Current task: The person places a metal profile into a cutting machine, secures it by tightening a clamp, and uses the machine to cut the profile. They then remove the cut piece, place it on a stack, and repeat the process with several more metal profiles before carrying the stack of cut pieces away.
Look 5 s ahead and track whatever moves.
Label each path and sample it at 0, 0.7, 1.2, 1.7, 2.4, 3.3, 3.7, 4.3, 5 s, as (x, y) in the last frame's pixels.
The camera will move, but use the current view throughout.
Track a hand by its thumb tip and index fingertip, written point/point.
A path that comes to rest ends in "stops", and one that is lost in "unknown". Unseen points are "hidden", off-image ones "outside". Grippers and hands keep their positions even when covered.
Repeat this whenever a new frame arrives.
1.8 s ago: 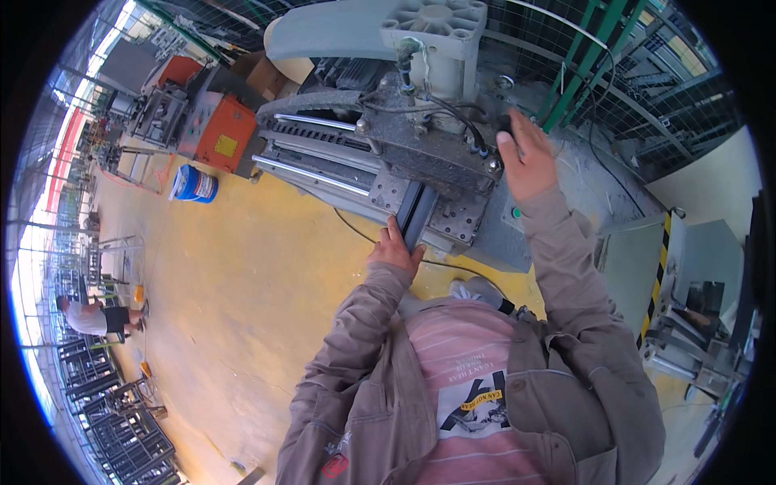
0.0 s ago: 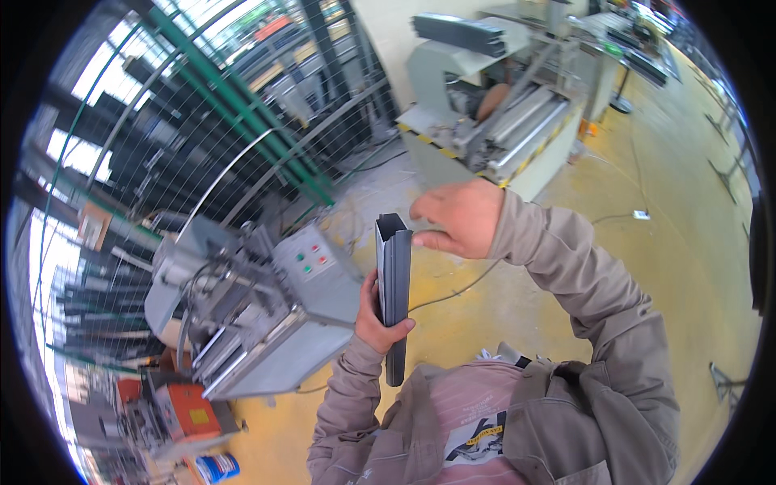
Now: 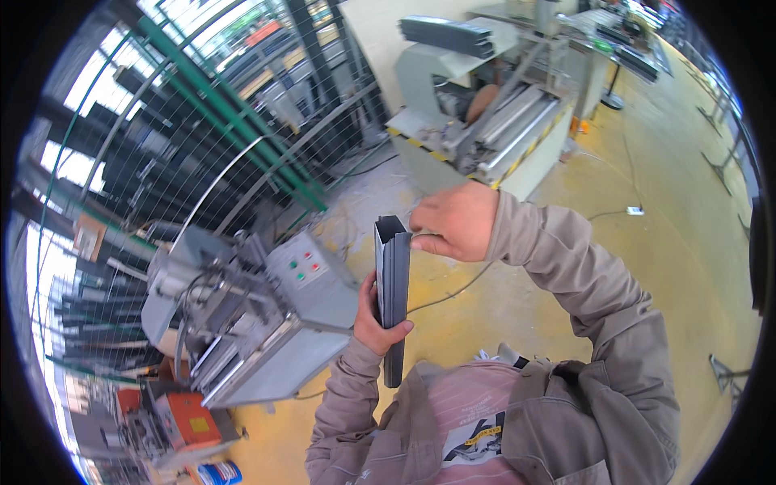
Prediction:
pair of gray metal profiles: (393, 293) (459, 164) (459, 79) outside (458, 12) (458, 12) hidden hidden hidden
gray metal profile: (446, 30) (446, 30) (446, 30) (446, 30) (443, 31) (450, 199) (389, 423) (336, 408) (304, 396)
gray metal profile: (446, 36) (446, 36) (446, 36) (446, 36) (441, 35) (452, 190) (399, 270) (303, 375) (282, 361)
left hand: (401, 325)/(364, 273) (444, 194)/(429, 154) (464, 68)/(450, 60) (485, 64)/(478, 65) (471, 117)/(470, 117) (425, 222)/(422, 188) (394, 463)/(359, 463) (333, 424)/(325, 429) (285, 413)/(294, 404)
right hand: (407, 244)/(410, 222) (481, 120)/(488, 124) (486, 137)/(479, 100) (493, 18)/outside (430, 28)/(429, 16) (447, 149)/(435, 189) (367, 260)/(391, 297) (292, 399)/(300, 404) (253, 352)/(267, 359)

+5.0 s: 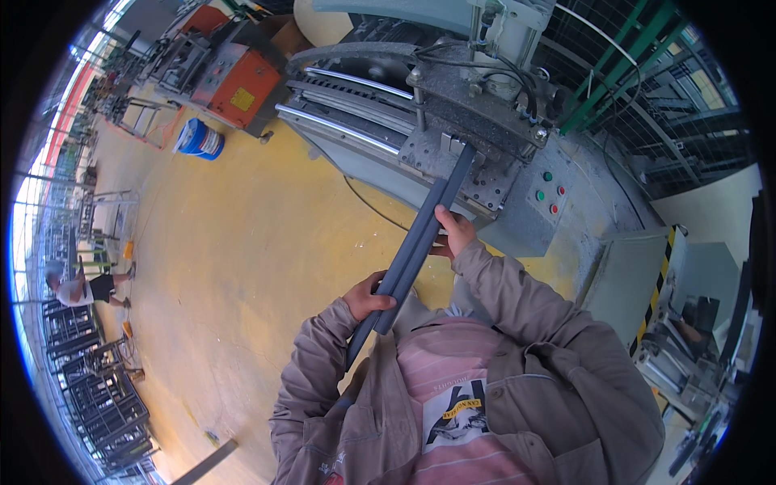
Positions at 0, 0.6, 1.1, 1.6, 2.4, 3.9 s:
gray metal profile: (394, 269) (415, 244) (394, 244) (419, 214) (442, 190) (439, 178)
gray metal profile: (428, 234) (442, 226) (452, 205) (455, 196) (455, 197) (451, 184)
left hand: (382, 304)/(385, 278) (395, 277)/(395, 246) (355, 311)/(351, 279) (376, 275)/(373, 242) (438, 185)/(429, 171) (430, 233)/(390, 199)
right hand: (429, 206)/(423, 215) (446, 193)/(447, 196) (421, 214)/(444, 204) (445, 189)/(452, 195) (476, 255)/(475, 253) (517, 152)/(521, 143)

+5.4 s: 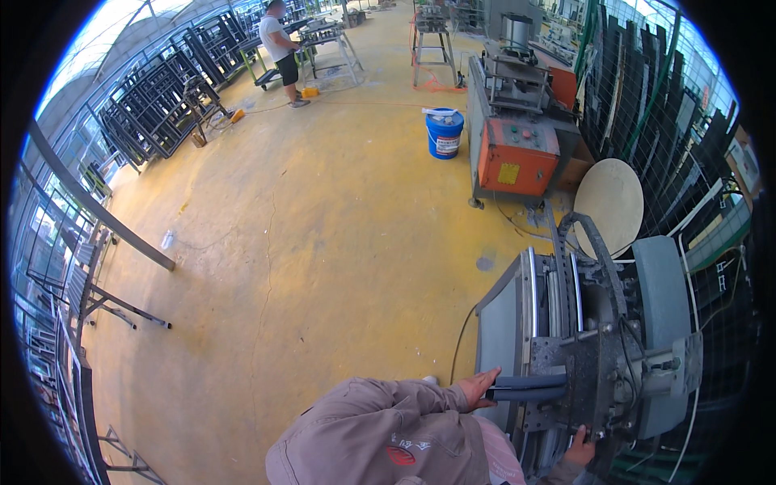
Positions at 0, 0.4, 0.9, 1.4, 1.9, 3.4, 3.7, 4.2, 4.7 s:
gray metal profile: (530, 382) (528, 382) (568, 357) (549, 346) (500, 396) (505, 367) (474, 439) (482, 434) (484, 427)
gray metal profile: (530, 394) (528, 395) (567, 370) (548, 360) (499, 409) (517, 372) (469, 447) (486, 443) (494, 437)
sliding saw carriage with clamp: (597, 382) (595, 382) (626, 359) (612, 356) (579, 415) (610, 482) stops
left hand: (485, 403)/(490, 363) (483, 401)/(488, 365) (515, 370)/(515, 336) (517, 359)/(516, 331) (459, 411)/(468, 382) (428, 440)/(450, 425) (434, 424)/(472, 404) (480, 443)/(473, 439) (476, 431)/(468, 428)
right hand: (574, 422)/(575, 426) (574, 420)/(574, 424) (600, 384)/(604, 389) (594, 374)/(594, 382) (548, 434)/(554, 434) (467, 418)/(503, 406) (479, 460)/(489, 434) (520, 433)/(518, 434) (512, 426)/(515, 433)

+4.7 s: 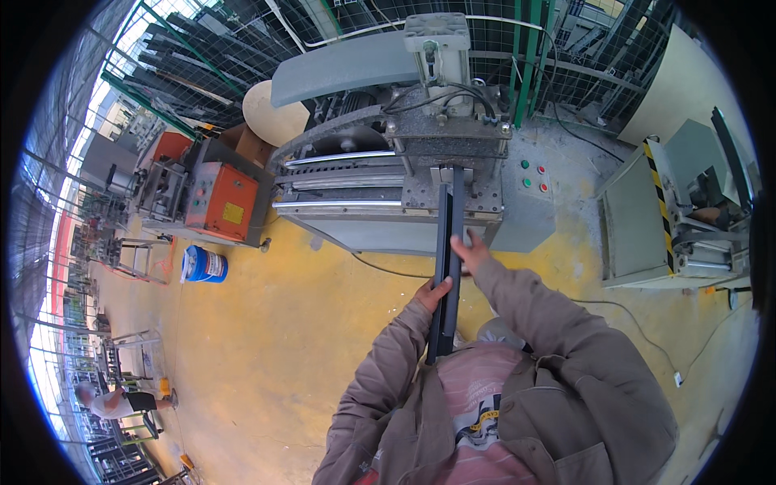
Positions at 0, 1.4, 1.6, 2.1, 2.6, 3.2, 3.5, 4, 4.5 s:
gray metal profile: (440, 269) (442, 236) (432, 235) (457, 229) (470, 234) (461, 214) (478, 185) (472, 174) (460, 182)
gray metal profile: (455, 257) (457, 227) (446, 237) (471, 230) (483, 236) (476, 216) (490, 185) (484, 174) (474, 181)
sliding saw carriage with clamp: (449, 136) (449, 136) (449, 136) (449, 136) (491, 148) (467, 134) (483, 118) (473, 110) (464, 112)
left hand: (440, 280)/(441, 285) (437, 221)/(427, 212) (428, 209)/(414, 202) (469, 288)/(431, 269) (488, 283)/(442, 273) (461, 269)/(464, 271) (476, 224)/(480, 230) (475, 216)/(478, 217) (469, 232)/(470, 229)
right hand: (440, 239)/(459, 230) (503, 253)/(502, 255) (512, 222)/(510, 220) (530, 118)/(521, 100) (535, 180)/(531, 171) (514, 151)/(514, 146) (525, 138)/(527, 132) (517, 129)/(519, 126) (506, 129)/(507, 125)

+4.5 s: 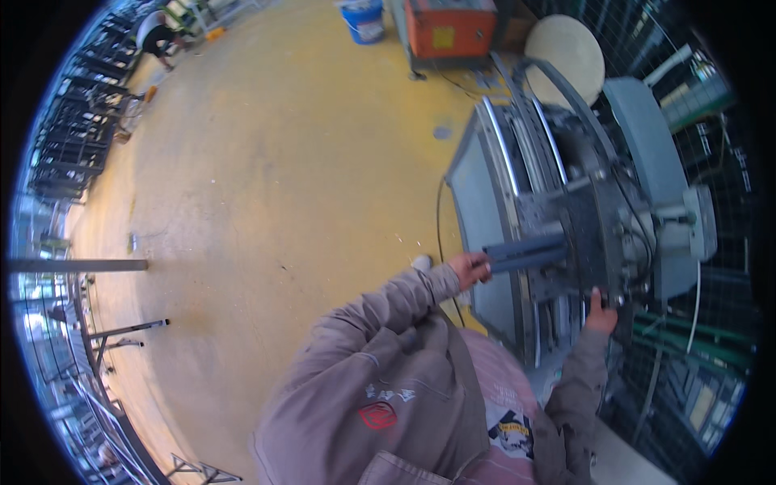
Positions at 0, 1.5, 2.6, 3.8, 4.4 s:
gray metal profile: (524, 247) (507, 171) (459, 223) (452, 265) (479, 303)
gray metal profile: (527, 261) (509, 185) (460, 238) (455, 276) (471, 311)
sliding saw carriage with clamp: (594, 240) (565, 165) (531, 219) (564, 226) (564, 226)
left hand: (476, 267)/(479, 267) (471, 178)/(463, 178) (425, 247)/(434, 205) (386, 266)/(403, 255) (442, 301)/(507, 291)
right hand: (584, 286)/(588, 286) (562, 205)/(566, 206) (526, 271)/(534, 273) (396, 265)/(423, 266) (487, 365)/(509, 382)

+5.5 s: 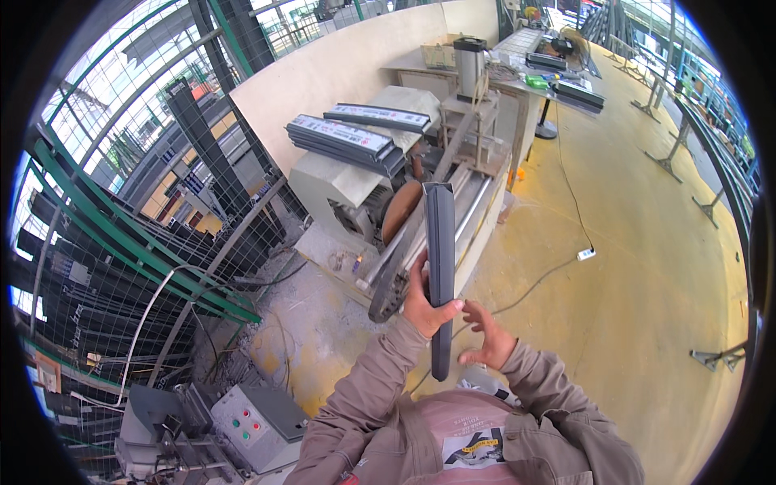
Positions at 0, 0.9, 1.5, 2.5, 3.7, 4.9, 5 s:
gray metal profile: (435, 276) (353, 136) (374, 121) (374, 121) hidden hidden hidden
gray metal profile: (446, 276) (352, 144) (374, 129) (374, 129) hidden hidden hidden
gray metal profile: (342, 132) (342, 132) (333, 141) (388, 399) (379, 464) (336, 464) (320, 459)
gray metal profile: (339, 139) (339, 139) (330, 148) (395, 347) (333, 446) (286, 419) (286, 423)
left hand: (448, 302)/(412, 250) (354, 297)/(354, 288) (378, 282)/(378, 275) (411, 403)/(384, 394) (414, 474)/(390, 465) (343, 451)/(329, 445) (331, 443)/(318, 438)
right hand: (449, 350)/(460, 301) (366, 161)/(367, 130) (321, 200)/(320, 162) (368, 270)/(395, 313) (322, 427)/(334, 432) (301, 398)/(307, 380) (303, 400)/(309, 385)

